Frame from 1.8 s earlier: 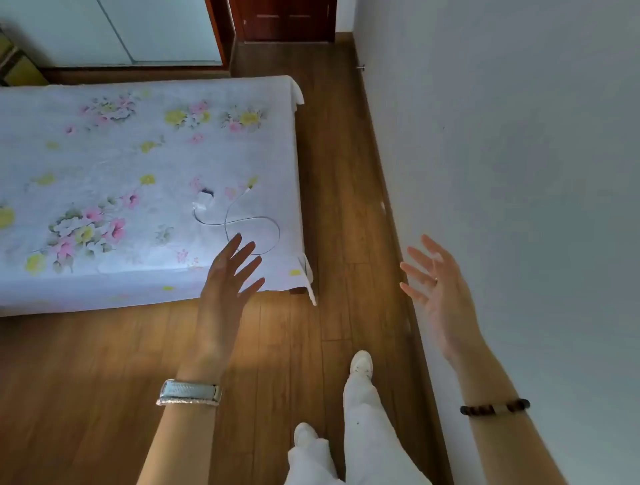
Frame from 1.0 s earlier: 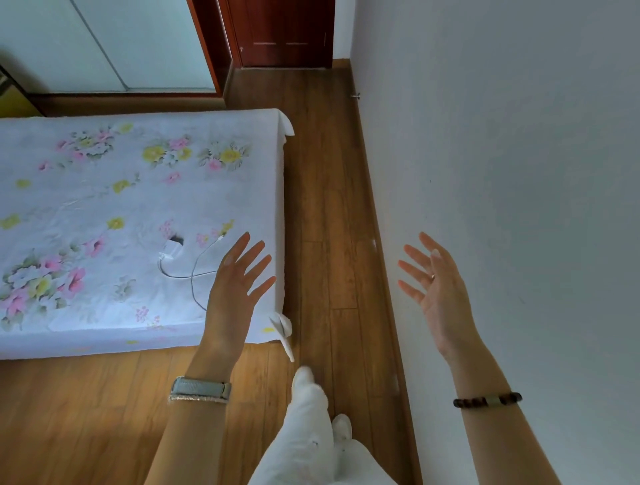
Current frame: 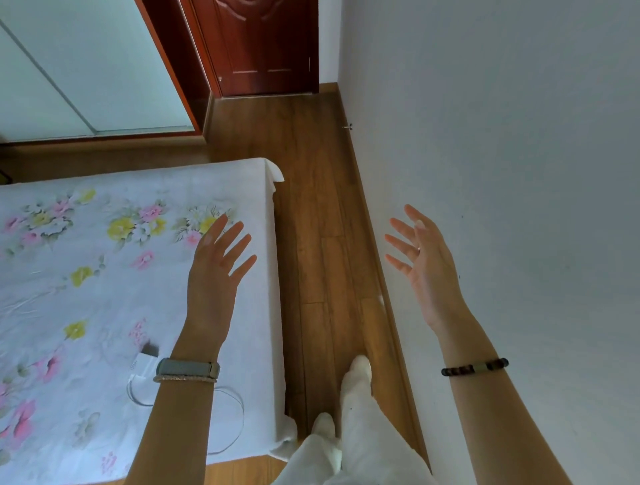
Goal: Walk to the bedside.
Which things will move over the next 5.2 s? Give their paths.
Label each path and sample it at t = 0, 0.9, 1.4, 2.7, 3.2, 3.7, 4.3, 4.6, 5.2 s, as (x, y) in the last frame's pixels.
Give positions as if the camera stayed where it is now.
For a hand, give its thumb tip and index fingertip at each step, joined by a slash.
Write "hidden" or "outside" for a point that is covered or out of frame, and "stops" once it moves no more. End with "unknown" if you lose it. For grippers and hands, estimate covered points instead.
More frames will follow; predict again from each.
left hand: (209, 241)/(224, 220) (234, 108)/(234, 103) (230, 44)/(228, 48) outside outside outside outside outside outside
right hand: (414, 223)/(404, 206) (372, 81)/(364, 81) (339, 28)/(334, 28) outside outside outside outside outside outside

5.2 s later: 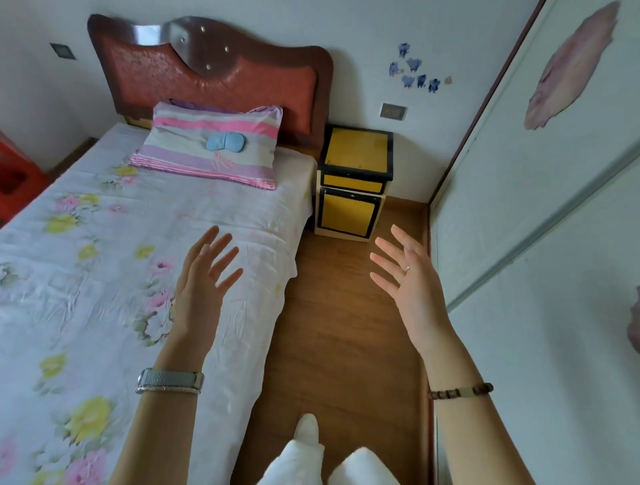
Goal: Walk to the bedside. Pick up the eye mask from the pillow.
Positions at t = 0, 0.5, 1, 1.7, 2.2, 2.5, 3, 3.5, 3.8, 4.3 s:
light blue eye mask: (226, 142) (226, 142) (226, 142) (226, 142) (226, 142) (226, 142) (225, 143) (228, 141) (232, 118) (241, 87)
left hand: (210, 244)/(219, 226) (252, 164)/(251, 159) (272, 107)/(267, 106) (229, 84)/(228, 85) (211, 91)/(212, 88) (213, 113)/(214, 115) (224, 138)/(220, 147) (231, 128)/(227, 129) (229, 103)/(229, 104) (224, 73)/(229, 75)
right hand: (406, 241)/(389, 225) (390, 160)/(378, 153) (370, 97)/(359, 96) (305, 64)/(296, 66) (265, 73)/(260, 76) (251, 97)/(248, 101) (239, 129)/(239, 129) (235, 125)/(234, 124) (231, 98)/(230, 92) (244, 55)/(239, 46)

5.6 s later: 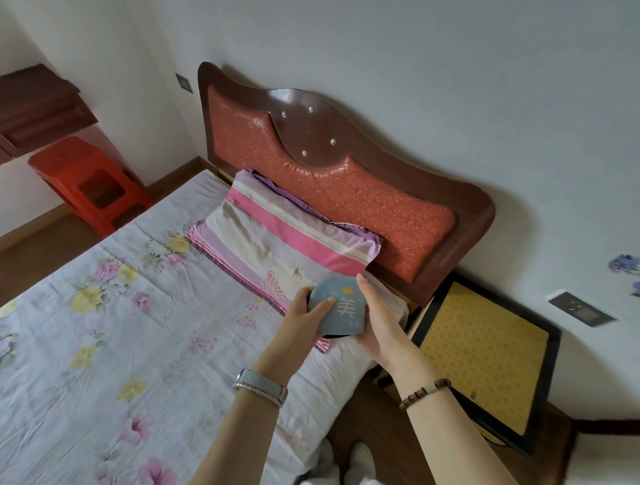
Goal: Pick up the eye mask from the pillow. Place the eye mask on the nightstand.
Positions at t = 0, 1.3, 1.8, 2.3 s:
light blue eye mask: (338, 305) (439, 338) (484, 368) (507, 391)
left hand: (332, 297)/(331, 292) (422, 327)/(418, 324) (468, 353)/(464, 349) (492, 373)/(490, 366)
right hand: (352, 278)/(335, 287) (460, 336)/(468, 331) (508, 372)/(512, 370) (532, 401)/(536, 398)

